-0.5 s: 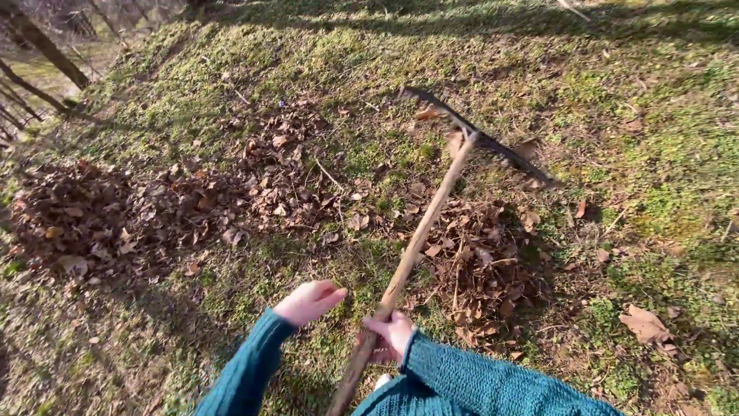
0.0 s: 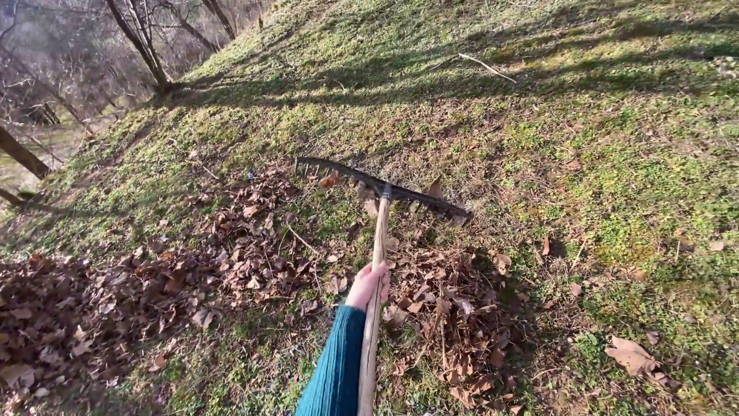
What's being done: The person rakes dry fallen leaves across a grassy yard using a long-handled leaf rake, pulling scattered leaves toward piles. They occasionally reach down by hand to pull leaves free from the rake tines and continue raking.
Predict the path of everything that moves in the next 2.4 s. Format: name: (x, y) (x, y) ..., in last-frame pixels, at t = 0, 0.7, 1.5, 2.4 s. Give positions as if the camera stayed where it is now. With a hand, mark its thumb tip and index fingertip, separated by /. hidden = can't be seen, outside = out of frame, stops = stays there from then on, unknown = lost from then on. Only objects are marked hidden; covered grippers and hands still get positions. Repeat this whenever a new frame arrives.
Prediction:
wooden-handled rake: (379, 254) (417, 274) (442, 278) (472, 284)
large dry brown leaf: (434, 192) (501, 210) (539, 213) hidden
left hand: (385, 264)/(391, 264) (411, 315)/(424, 311) (428, 321)/(447, 310) (450, 335)/(474, 325)
right hand: (382, 402)/(385, 384) (505, 259)/(506, 231) (532, 255)/(528, 244) (498, 258)/(501, 246)

